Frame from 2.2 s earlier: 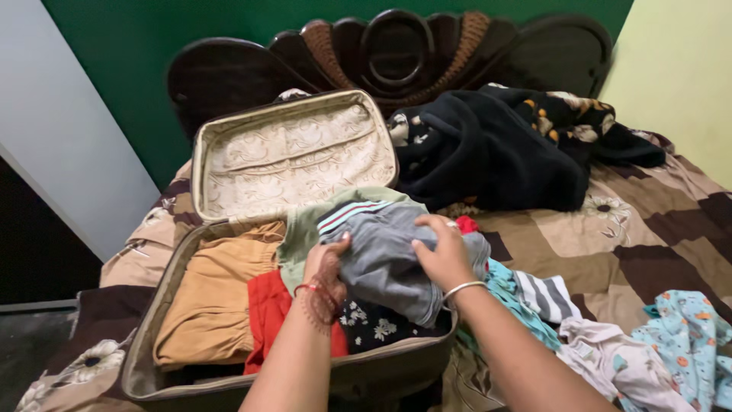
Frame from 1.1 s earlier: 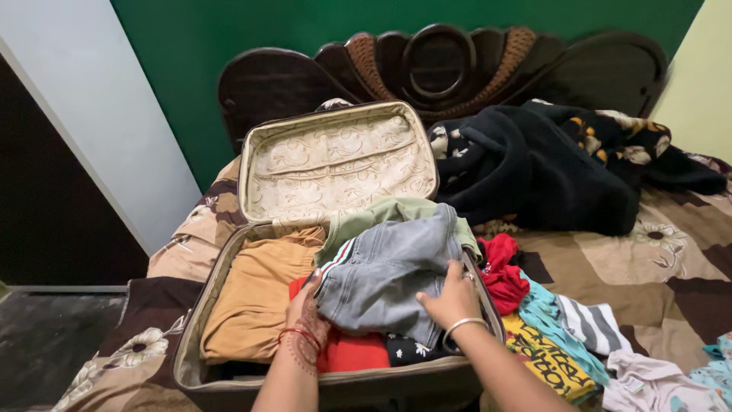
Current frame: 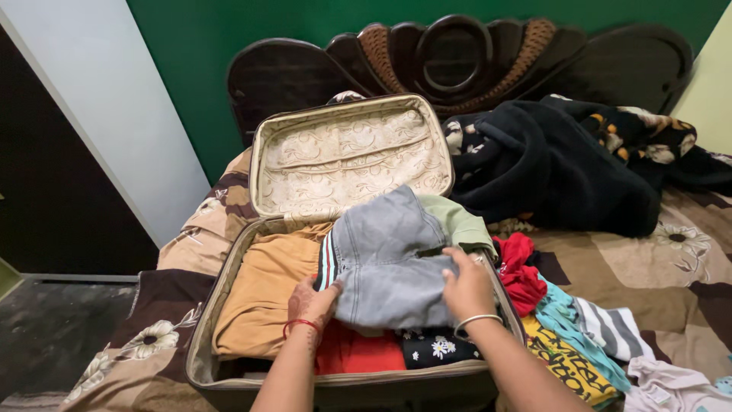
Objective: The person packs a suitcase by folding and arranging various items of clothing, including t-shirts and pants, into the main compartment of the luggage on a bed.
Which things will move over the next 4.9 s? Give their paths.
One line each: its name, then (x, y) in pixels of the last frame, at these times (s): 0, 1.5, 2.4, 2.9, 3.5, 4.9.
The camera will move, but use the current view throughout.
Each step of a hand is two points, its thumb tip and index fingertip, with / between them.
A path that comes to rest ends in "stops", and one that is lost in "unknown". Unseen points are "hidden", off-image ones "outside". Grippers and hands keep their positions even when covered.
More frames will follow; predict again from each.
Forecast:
left hand: (338, 283)/(314, 279) (394, 317)/(378, 276) (417, 306)/(402, 273) (398, 307)/(379, 272) (394, 303)/(372, 270) (392, 303)/(368, 271)
right hand: (444, 274)/(446, 252) (390, 320)/(394, 287) (424, 310)/(430, 277) (420, 310)/(427, 276) (394, 237)/(383, 205) (413, 240)/(400, 229)

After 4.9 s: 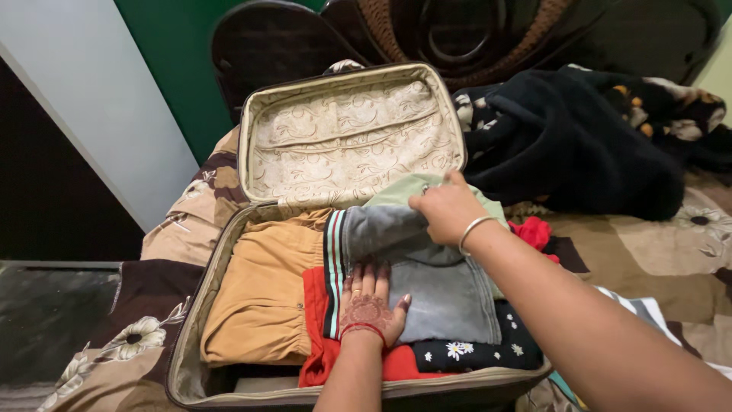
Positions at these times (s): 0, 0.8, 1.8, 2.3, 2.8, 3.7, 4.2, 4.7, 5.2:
grey shorts with striped waistband: (417, 265) (410, 301) (411, 295) (419, 295) (410, 298) (409, 295) (442, 288) (474, 293) (456, 283)
left hand: (408, 298)/(381, 261) (351, 302)/(322, 289) (396, 294)/(378, 245) (409, 309)/(383, 266) (351, 280)/(318, 275) (374, 303)/(326, 282) (428, 244)/(411, 253) (441, 277)/(434, 245) (446, 284)/(405, 258)
right hand: (434, 227)/(418, 214) (452, 312)/(466, 289) (421, 288)/(407, 256) (433, 287)/(446, 252) (400, 317)/(404, 277) (400, 319)/(404, 279) (479, 242)/(434, 251) (480, 248)/(473, 252) (479, 291)/(496, 250)

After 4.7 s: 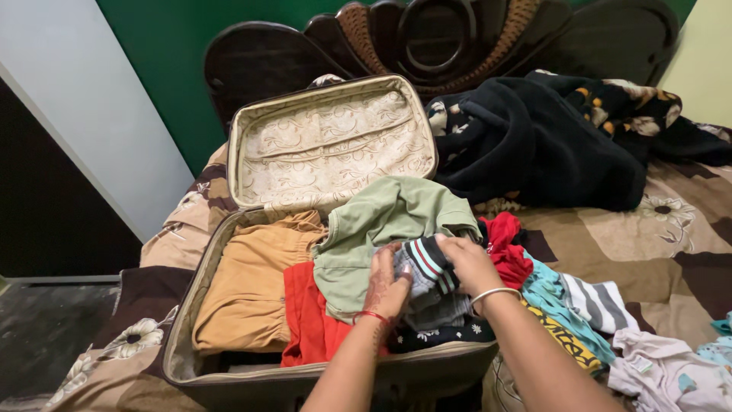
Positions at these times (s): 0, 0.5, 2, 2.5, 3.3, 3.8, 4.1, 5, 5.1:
grey shorts with striped waistband: (430, 280) (417, 273) (224, 305) (235, 336) (241, 358) (248, 363) (255, 358) (223, 359) (223, 359)
left hand: (406, 269)/(399, 242) (412, 276)/(377, 256) (219, 312)/(219, 273) (214, 363)/(214, 331) (230, 357)/(225, 339) (228, 347)/(228, 336) (246, 334)/(244, 325) (441, 274)/(441, 246) (444, 271)/(443, 239)
right hand: (438, 243)/(436, 247) (440, 280)/(455, 244) (256, 312)/(249, 284) (272, 348)/(263, 325) (257, 377)/(254, 353) (276, 360)/(268, 358) (289, 329)/(283, 319) (446, 264)/(444, 245) (448, 259)/(446, 244)

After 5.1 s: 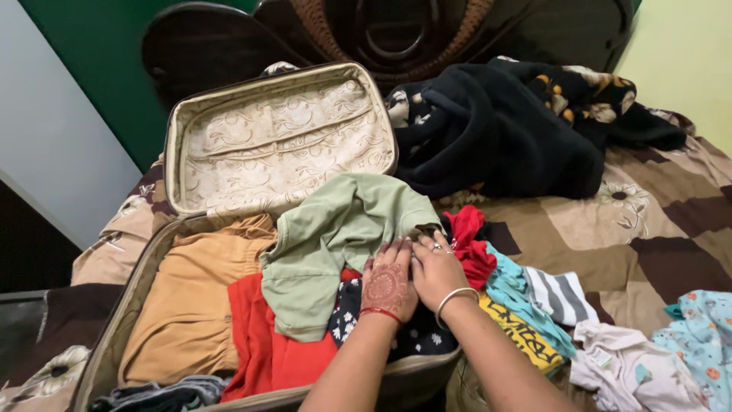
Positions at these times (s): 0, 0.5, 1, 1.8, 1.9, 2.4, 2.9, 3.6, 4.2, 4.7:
light green t-shirt: (343, 232) (343, 232) (355, 225) (354, 231) (354, 231) (356, 230) (363, 231) (347, 251) (350, 263) (357, 269)
left hand: (408, 274)/(406, 239) (408, 283)/(399, 255) (357, 293)/(320, 257) (318, 303)/(318, 272) (317, 301)/(318, 270) (320, 288)/(316, 271) (273, 256)/(273, 258) (232, 325)/(251, 306) (255, 335)/(253, 314) (289, 238)/(273, 230)
right hand: (413, 261)/(411, 244) (408, 278)/(406, 257) (449, 233)/(447, 223) (405, 280)/(417, 261) (405, 273)/(420, 259) (399, 271)/(419, 259) (405, 283)/(418, 248) (433, 281)/(422, 244) (411, 307)/(406, 288) (406, 227)/(409, 204)

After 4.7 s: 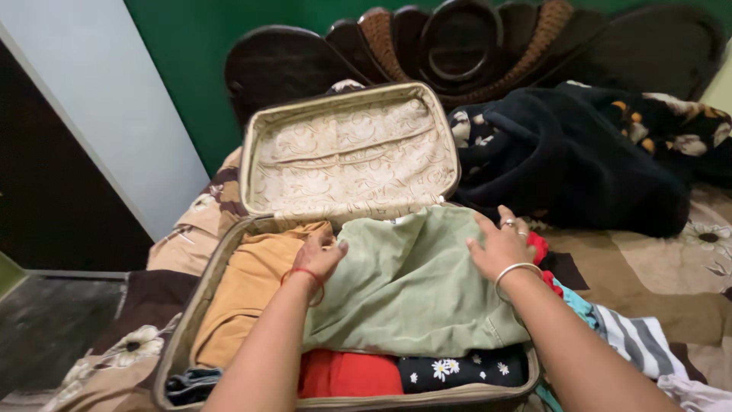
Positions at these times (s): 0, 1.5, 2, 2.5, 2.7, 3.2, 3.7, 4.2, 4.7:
light green t-shirt: (412, 284) (364, 267) (376, 268) (373, 264) (373, 265) (369, 266) (369, 266) (369, 266) (371, 260)
left hand: (345, 245)/(329, 236) (279, 205)/(237, 182) (325, 255)/(300, 235) unknown
right hand: (469, 246)/(473, 221) (439, 246)/(430, 224) (444, 221)/(446, 199) (447, 204)/(442, 199) (437, 214)/(431, 200) (423, 226)/(430, 204) (376, 265)/(372, 241) (424, 245)/(428, 217) (411, 327)/(408, 294)

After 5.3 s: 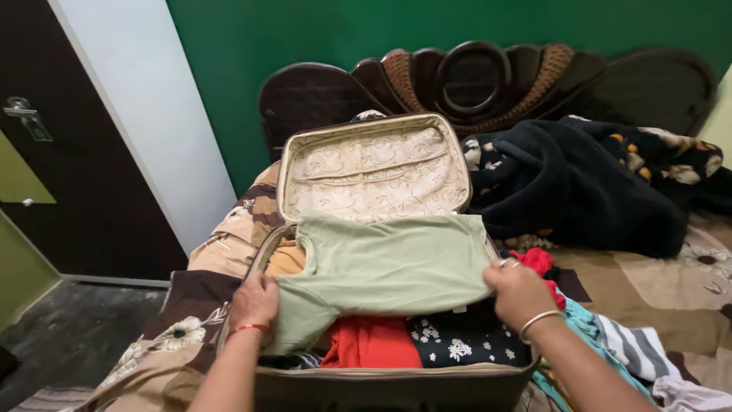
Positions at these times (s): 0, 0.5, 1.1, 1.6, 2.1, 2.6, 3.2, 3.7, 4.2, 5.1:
light green t-shirt: (389, 265) (391, 283) (393, 280) (388, 290) (390, 295) (388, 292) (389, 294) (386, 297) (386, 298) (399, 296)
left hand: (272, 278)/(268, 283) (281, 323)/(274, 300) (292, 313)/(299, 304) (286, 296)/(278, 300) (300, 311)/(285, 300) (287, 322)/(294, 280) (300, 305)/(302, 271) (298, 340)/(287, 286) (300, 304)/(301, 275) (356, 328)/(339, 293)
right hand: (501, 287)/(491, 284) (508, 321)/(488, 309) (500, 308)/(492, 303) (491, 279)/(502, 279) (493, 291)/(495, 281) (420, 325)/(416, 296) (421, 330)/(416, 300) (420, 330)/(415, 300) (419, 329)/(414, 299) (488, 305)/(497, 292)

